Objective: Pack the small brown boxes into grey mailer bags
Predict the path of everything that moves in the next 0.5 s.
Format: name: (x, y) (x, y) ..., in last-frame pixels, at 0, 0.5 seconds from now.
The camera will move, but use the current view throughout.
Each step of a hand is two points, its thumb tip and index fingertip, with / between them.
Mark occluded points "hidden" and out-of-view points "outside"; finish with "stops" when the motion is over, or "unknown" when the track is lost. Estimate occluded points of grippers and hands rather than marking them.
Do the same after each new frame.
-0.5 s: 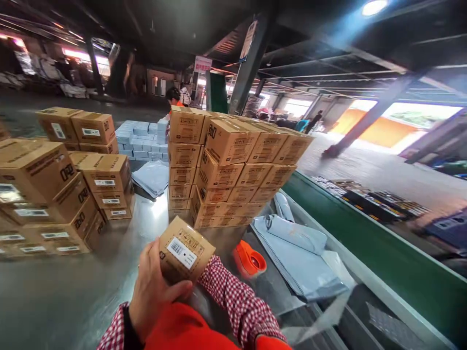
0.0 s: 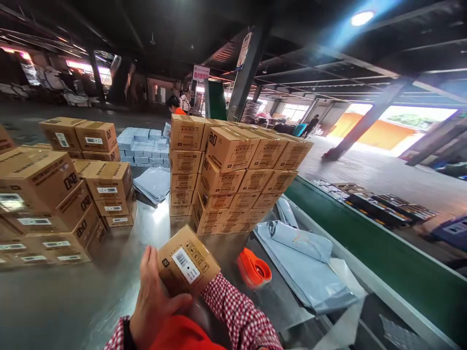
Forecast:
left hand: (181, 285)/(148, 248) (162, 274)/(162, 250)

